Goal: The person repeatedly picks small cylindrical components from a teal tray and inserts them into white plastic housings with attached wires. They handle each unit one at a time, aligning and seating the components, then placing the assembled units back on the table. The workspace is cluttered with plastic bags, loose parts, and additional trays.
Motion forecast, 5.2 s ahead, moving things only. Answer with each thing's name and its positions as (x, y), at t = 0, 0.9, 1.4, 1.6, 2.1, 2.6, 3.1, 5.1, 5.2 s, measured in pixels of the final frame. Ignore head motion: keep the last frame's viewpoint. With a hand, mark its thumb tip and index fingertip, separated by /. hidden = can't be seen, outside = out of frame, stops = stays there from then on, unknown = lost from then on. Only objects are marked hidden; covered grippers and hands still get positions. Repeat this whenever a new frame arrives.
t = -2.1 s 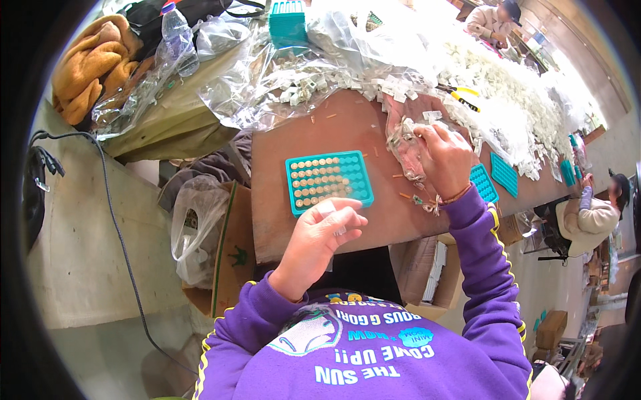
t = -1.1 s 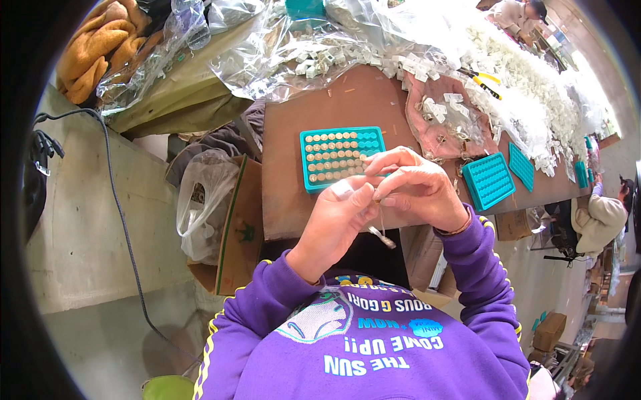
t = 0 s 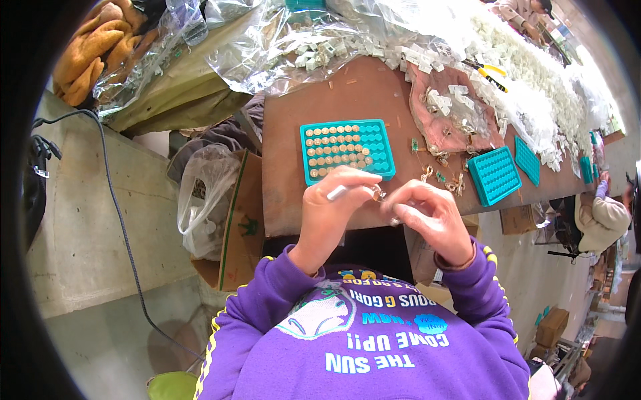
white hinged plastic battery housing: (337, 192) (354, 190) (364, 191) (385, 217) (363, 186) (360, 186) (337, 184) (364, 186) (363, 187)
coiled LED wire with green circuit board: (389, 212) (387, 234) (378, 237) (371, 270) (373, 232) (369, 233) (348, 232) (359, 237) (359, 237)
left hand: (371, 192)/(375, 181) (363, 202)/(360, 177) (366, 213)/(357, 201) (378, 236)/(370, 222) (364, 205)/(355, 196) (355, 197)/(351, 193) (325, 191)/(331, 186) (351, 192)/(357, 188) (350, 192)/(357, 188)
right hand: (396, 210)/(394, 207) (387, 206)/(376, 201) (375, 214)/(375, 207) (378, 234)/(391, 222) (373, 217)/(375, 212) (367, 217)/(368, 216) (381, 155)/(381, 146) (374, 203)/(365, 193) (374, 204)/(364, 194)

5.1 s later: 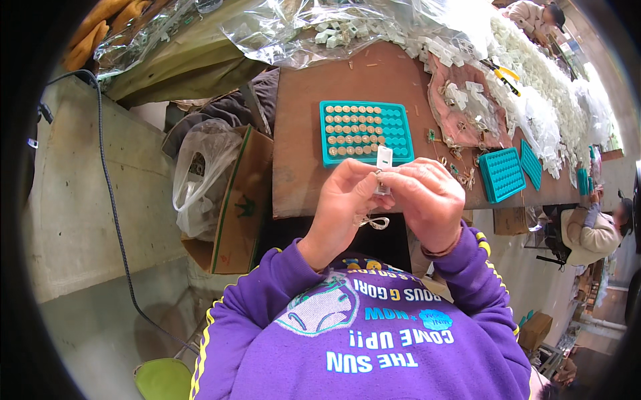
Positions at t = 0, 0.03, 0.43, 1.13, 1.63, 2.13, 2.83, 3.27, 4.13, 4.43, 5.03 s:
white hinged plastic battery housing: (384, 170) (383, 170) (379, 168) (382, 169) (383, 167) (384, 168) (380, 165) (392, 181) (405, 190) (389, 191) (396, 190)
coiled LED wire with green circuit board: (375, 222) (375, 222) (374, 220) (374, 219) (372, 219) (376, 219) (372, 220) (373, 231) (389, 238) (378, 230) (392, 225)
left hand: (370, 175)/(375, 172) (370, 174)/(375, 171) (365, 172)/(372, 170) (368, 172)/(374, 170) (369, 172)/(374, 171) (373, 174)/(375, 172) (371, 171)/(374, 170) (374, 181)/(385, 178) (393, 191)/(394, 185) (372, 177)/(388, 174) (384, 188)/(398, 175)
right hand: (394, 188)/(387, 176) (393, 189)/(386, 178) (389, 186)/(383, 177) (391, 113)/(382, 96) (389, 113)/(386, 107) (400, 177)/(398, 164) (395, 188)/(386, 175) (400, 172)/(393, 157) (406, 181)/(405, 174) (391, 201)/(392, 176) (401, 191)/(400, 177)

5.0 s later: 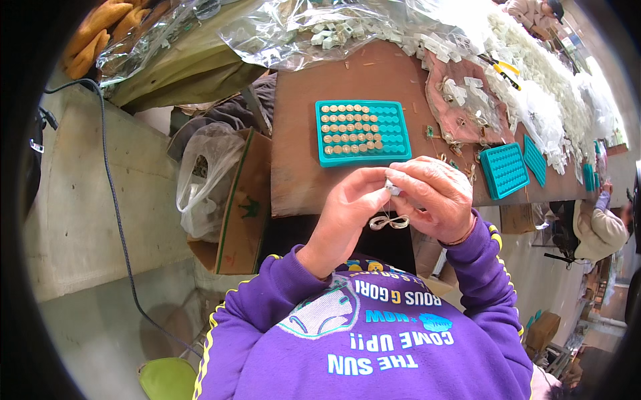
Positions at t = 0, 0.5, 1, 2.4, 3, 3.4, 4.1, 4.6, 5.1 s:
coiled LED wire with green circuit board: (389, 222) (401, 220) hidden (384, 201) (381, 202) (382, 201) hidden hidden hidden
left hand: (380, 185)/(395, 173) (377, 181)/(393, 171) (380, 177)/(383, 166) (381, 175)/(391, 167) (379, 169)/(389, 163) (381, 167)/(389, 163) (392, 182)/(395, 179) (351, 68)/(368, 34) (442, 89)/(453, 86)
right hand: (398, 188)/(395, 173) (395, 196)/(395, 175) (460, 126)/(461, 122) (407, 175)/(410, 168) (407, 176)/(411, 171) (404, 175)/(408, 169) (414, 177)/(415, 172) (441, 196)/(439, 198) (447, 212)/(447, 211)

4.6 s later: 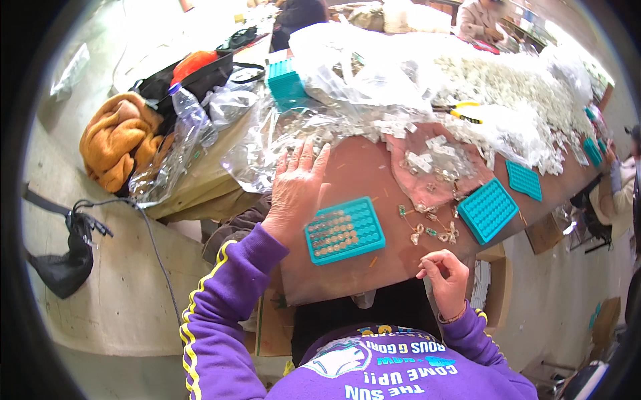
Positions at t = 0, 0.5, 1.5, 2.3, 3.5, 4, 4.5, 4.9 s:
white hinged plastic battery housing: hidden (421, 163) (330, 184) (334, 237) (335, 244) (332, 251) (349, 259) (350, 256)
coiled LED wire with green circuit board: hidden hidden (418, 176) (387, 252) (388, 242) (394, 259) (374, 276) (384, 275)
left hand: (324, 178)/(326, 147) (411, 161)/(420, 153) (331, 189)/(336, 180) (356, 229)/(365, 225) (360, 233)/(361, 231) (339, 257)/(344, 236) (350, 271)/(341, 255) (348, 266)/(342, 259)
right hand: (425, 261)/(424, 263) (437, 272)/(436, 271) (428, 183)/(430, 177) (381, 235)/(370, 222) (383, 247)/(385, 233) (391, 241)/(388, 235) (363, 263)/(361, 263) (377, 253)/(376, 255)

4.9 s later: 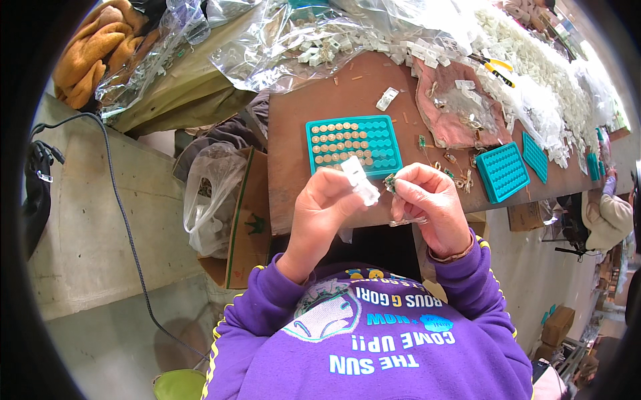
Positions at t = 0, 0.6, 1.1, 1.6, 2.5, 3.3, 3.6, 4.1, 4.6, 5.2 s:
white hinged plastic battery housing: (361, 181) (412, 95) (387, 99) stops
white hinged plastic battery housing: (387, 98) (387, 98) (400, 102) (382, 143) (389, 169) (370, 173) (363, 170) (333, 172) (347, 183) (363, 180)
coiled LED wire with green circuit board: (403, 212) (434, 217) (431, 211) (413, 194) (401, 224) (395, 226) (380, 228) (348, 215) (347, 238) (355, 226)
left hand: (358, 194)/(351, 184) (403, 97)/(402, 89) (398, 104)/(400, 97) (376, 151)/(381, 141) (377, 190)/(373, 173) (365, 192)/(357, 181) (351, 180)/(354, 176) (322, 183)/(330, 178) (334, 192)/(338, 186) (347, 187)/(355, 179)
right hand: (400, 184)/(395, 186) (441, 191)/(435, 191) (436, 186)/(433, 187) (416, 161)/(407, 161) (392, 196)/(394, 190) (382, 204)/(385, 199) (371, 207)/(370, 208) (371, 189)/(374, 177) (374, 158)/(379, 153) (378, 147)/(379, 142)

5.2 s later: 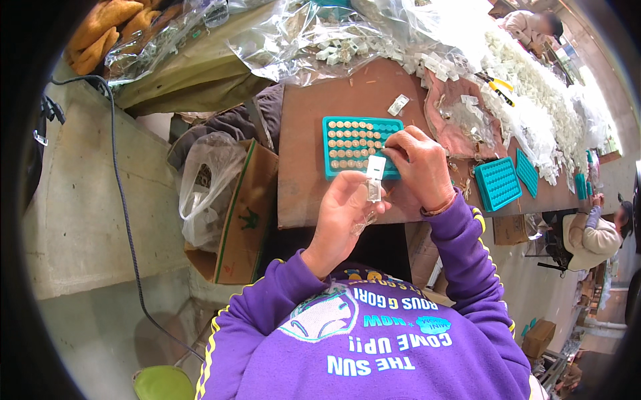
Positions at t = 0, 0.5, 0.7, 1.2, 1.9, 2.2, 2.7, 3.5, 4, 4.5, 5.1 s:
white hinged plastic battery housing: (375, 178) (380, 178) (382, 180) (385, 181) (385, 184) (381, 180) (371, 178) (381, 182) (379, 177) (396, 200) (391, 206)
coiled LED wire with green circuit board: (364, 222) (368, 230) (370, 231) (364, 230) (362, 231) (362, 230) (357, 229) (362, 234) (363, 231) (369, 240) (373, 235)
left hand: (360, 183)/(366, 177) (369, 189)/(372, 182) (371, 190)/(374, 184) (373, 188)/(378, 182) (370, 186)/(377, 183) (365, 183)/(373, 180) (357, 183)/(362, 178) (369, 189)/(373, 187) (365, 186)/(371, 181) (382, 195)/(396, 188) (375, 193)/(400, 185)
right hand: (389, 149)/(390, 144) (388, 194)/(389, 185) (392, 195)/(393, 187) (391, 201)/(394, 189) (391, 190)/(390, 182) (391, 193)/(389, 187) (391, 147)/(391, 133) (388, 190)/(388, 179) (388, 206)/(380, 196) (398, 193)/(399, 181) (396, 209)/(397, 194)

